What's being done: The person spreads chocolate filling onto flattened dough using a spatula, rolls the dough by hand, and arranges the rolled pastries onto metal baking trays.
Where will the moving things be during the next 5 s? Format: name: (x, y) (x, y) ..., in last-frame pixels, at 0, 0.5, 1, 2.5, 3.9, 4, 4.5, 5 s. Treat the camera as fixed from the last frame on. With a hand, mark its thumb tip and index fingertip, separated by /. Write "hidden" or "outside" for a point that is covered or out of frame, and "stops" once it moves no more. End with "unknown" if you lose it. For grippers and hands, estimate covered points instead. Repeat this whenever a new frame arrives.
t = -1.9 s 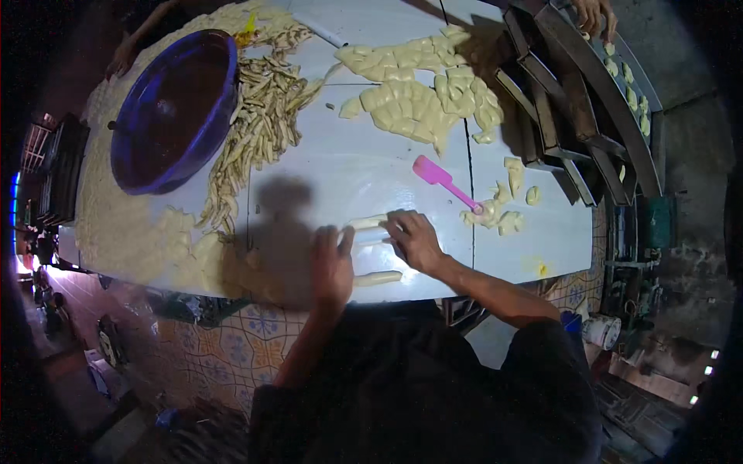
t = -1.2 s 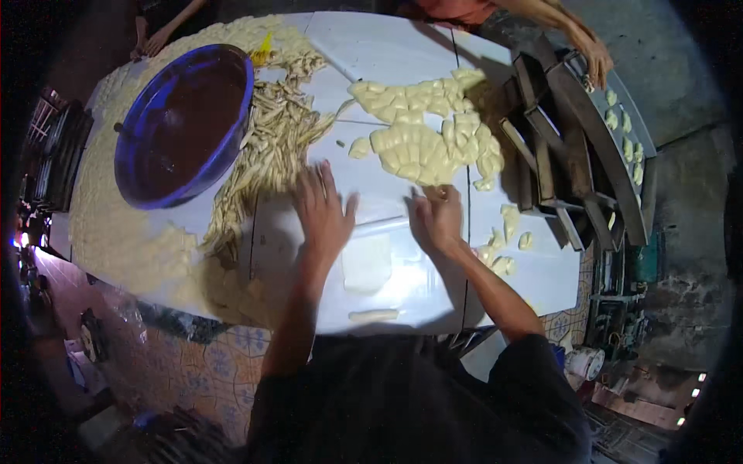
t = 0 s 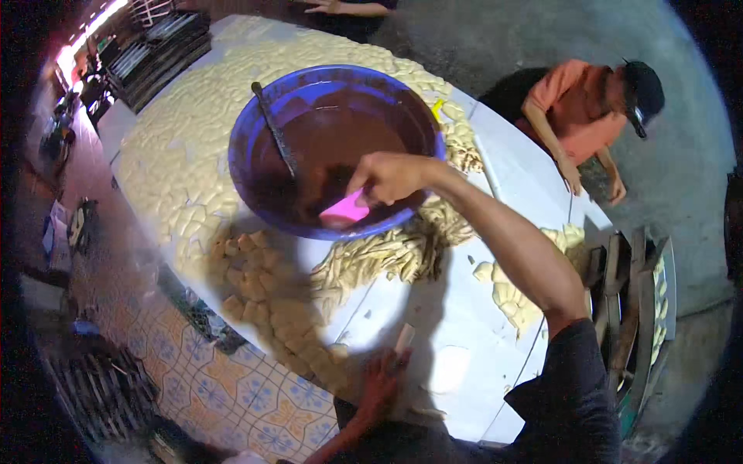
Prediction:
white rolling pin: (399, 348) (381, 344) (371, 349) (362, 357) stops
pink spatula: (362, 202) (470, 380) (465, 377) (510, 349) stops
pale dough piece for a filled roll: (449, 369) (449, 369) (449, 369) (446, 365) (441, 352) (443, 348) (439, 347) (411, 396)
left hand: (394, 378)/(409, 348) (381, 361)/(390, 339) (372, 362)/(381, 343) (419, 375)/(428, 367) (430, 361)/(428, 333) (437, 340)/(434, 312) (428, 349)/(440, 329) (397, 401)/(401, 379)
right hand: (364, 206)/(360, 204) (463, 384)/(451, 371) (483, 386)/(479, 379) (458, 370)/(458, 361) (438, 367)/(455, 347) (443, 347)/(462, 327) (448, 360)/(448, 345) (419, 410)/(427, 389)

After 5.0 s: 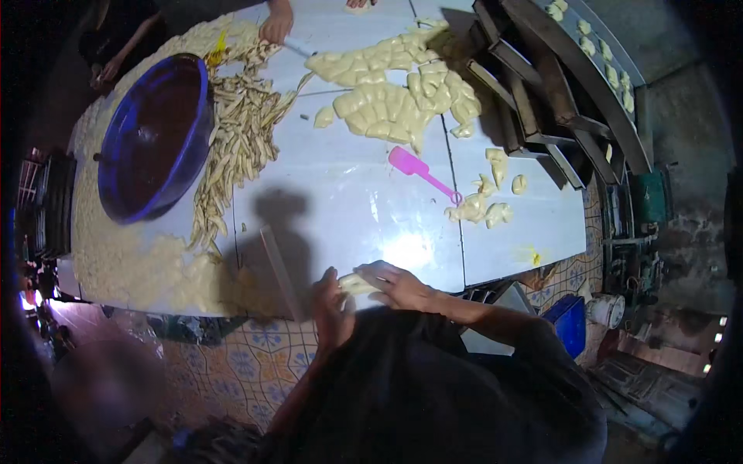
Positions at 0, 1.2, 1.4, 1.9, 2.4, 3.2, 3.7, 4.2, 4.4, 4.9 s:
pale dough piece for a filled roll: (354, 281) (431, 237) (473, 292) (470, 334) (453, 340) (534, 349) (608, 86) (589, 56) (589, 56) hidden
rolled dough log: (359, 289) (430, 241) (472, 294) (469, 332) (451, 337) (526, 346) (602, 85) (583, 54) (583, 54) hidden
metal baking tray: hidden (512, 333) (512, 333) (512, 333) (501, 341) (606, 301) (651, 75) (639, 86) stops
left hand: (348, 293)/(335, 269) (385, 228)/(381, 209) (407, 243)/(408, 224) (413, 264)/(414, 236) (420, 257)/(422, 232) (428, 272)/(431, 246) (430, 278)/(438, 257) (408, 269)/(411, 250) (353, 257)/(348, 241) (306, 270)/(299, 257)
right hand: (373, 291)/(359, 265) (454, 254)/(439, 237) (481, 315)/(484, 302) (467, 338)/(477, 335) (442, 349)/(445, 349) (514, 393)/(515, 393) (634, 111)/(626, 115) (559, 202)/(573, 178) (489, 262)/(513, 248) (393, 274)/(396, 242)

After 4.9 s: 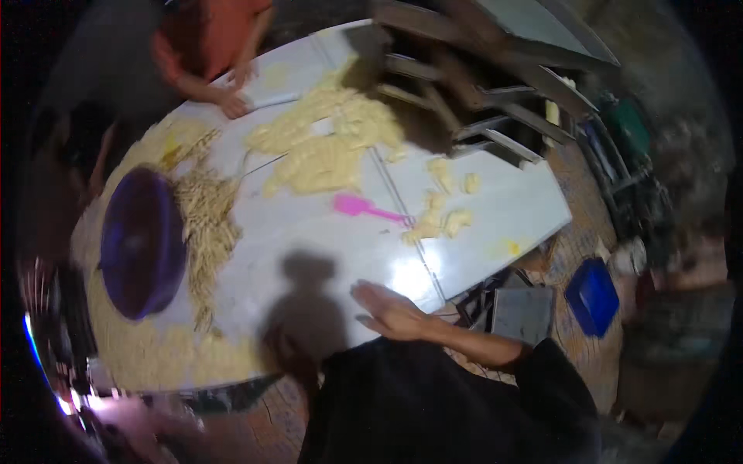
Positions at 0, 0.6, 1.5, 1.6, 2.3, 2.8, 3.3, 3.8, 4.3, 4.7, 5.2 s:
white rolling pin: (270, 337) (270, 337) (270, 337) (270, 337) (270, 337) (257, 353) (325, 307) (301, 259) (268, 268) (272, 311) (291, 306)
pink spatula: (369, 210) (369, 210) (369, 210) (369, 210) (369, 210) (369, 210) (369, 210) (369, 210) (364, 212) (152, 255) (161, 268)
pale dough piece for a filled roll: hidden hidden (282, 324) (287, 316) (310, 297) (313, 294) (324, 290) (319, 293) stops
left hand: (291, 328)/(282, 318) (251, 377)/(245, 373) (290, 315)/(288, 300) (296, 308)/(298, 292) (328, 308)/(304, 284) (283, 337)/(257, 331) (311, 322)/(310, 308) (272, 228)/(244, 215) (281, 282)/(264, 259) (293, 318)/(279, 300) (319, 325)/(294, 301)
right hand: (366, 310)/(359, 280) (316, 334)/(303, 315) (309, 312)/(279, 293) (313, 319)/(285, 297) (341, 312)/(327, 290) (344, 299)/(329, 279) (349, 300)/(343, 288) (309, 234)/(307, 219) (364, 213)/(369, 202) (161, 251)/(159, 249) (167, 271)/(169, 275)

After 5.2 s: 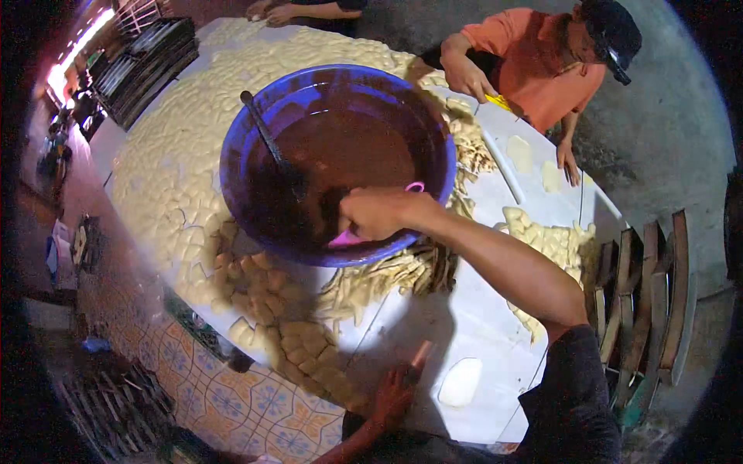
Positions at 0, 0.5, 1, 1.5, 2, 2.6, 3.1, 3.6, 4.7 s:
white rolling pin: (416, 365) (399, 359) (397, 356) (402, 363) (401, 359) (399, 360) (394, 359) (387, 383) (387, 383)
pink spatula: (366, 224) (484, 391) (463, 395) (527, 365) stops
pale dough piece for a filled roll: (460, 382) (460, 382) (460, 382) (460, 382) (460, 382) (460, 382) (460, 382) (460, 378) (463, 362)
banana strip: hidden hidden hidden hidden (372, 294) (390, 302) (454, 337) (454, 378) hidden
left hand: (408, 389)/(417, 361) (395, 372)/(403, 347) (393, 361)/(402, 341) (399, 379)/(404, 356) (402, 376)/(406, 357) (402, 379)/(403, 353) (390, 369)/(389, 345) (439, 392)/(448, 385) (449, 345)/(446, 319)
right hand: (363, 232)/(352, 230) (485, 395)/(479, 382) (462, 414)/(465, 397) (422, 346)/(419, 329) (385, 302)/(374, 286) (390, 304)/(390, 297) (453, 340)/(445, 329) (453, 398)/(457, 389) (461, 355)/(484, 337)

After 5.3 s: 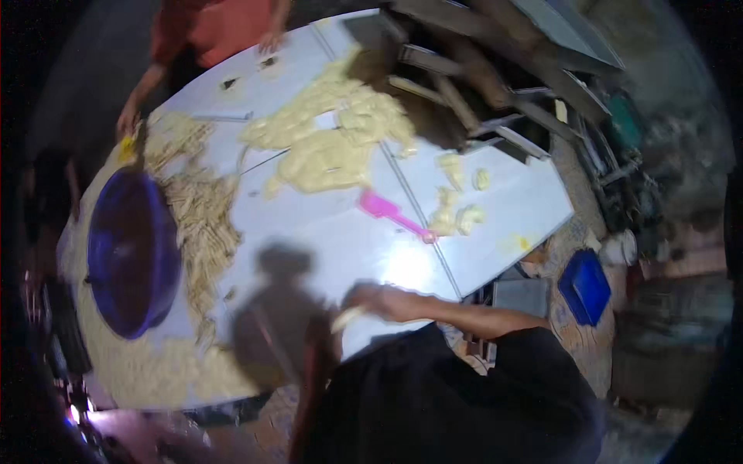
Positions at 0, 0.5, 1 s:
pale dough piece for a filled roll: (347, 318) (357, 340) (357, 340)
small dough lump: (481, 179) (459, 190) (323, 288)
left hand: (338, 321)/(334, 304) (335, 346)/(327, 331) (313, 294)/(291, 280)
right hand: (367, 307)/(346, 303) (457, 187)/(456, 181) (346, 284)/(339, 261)

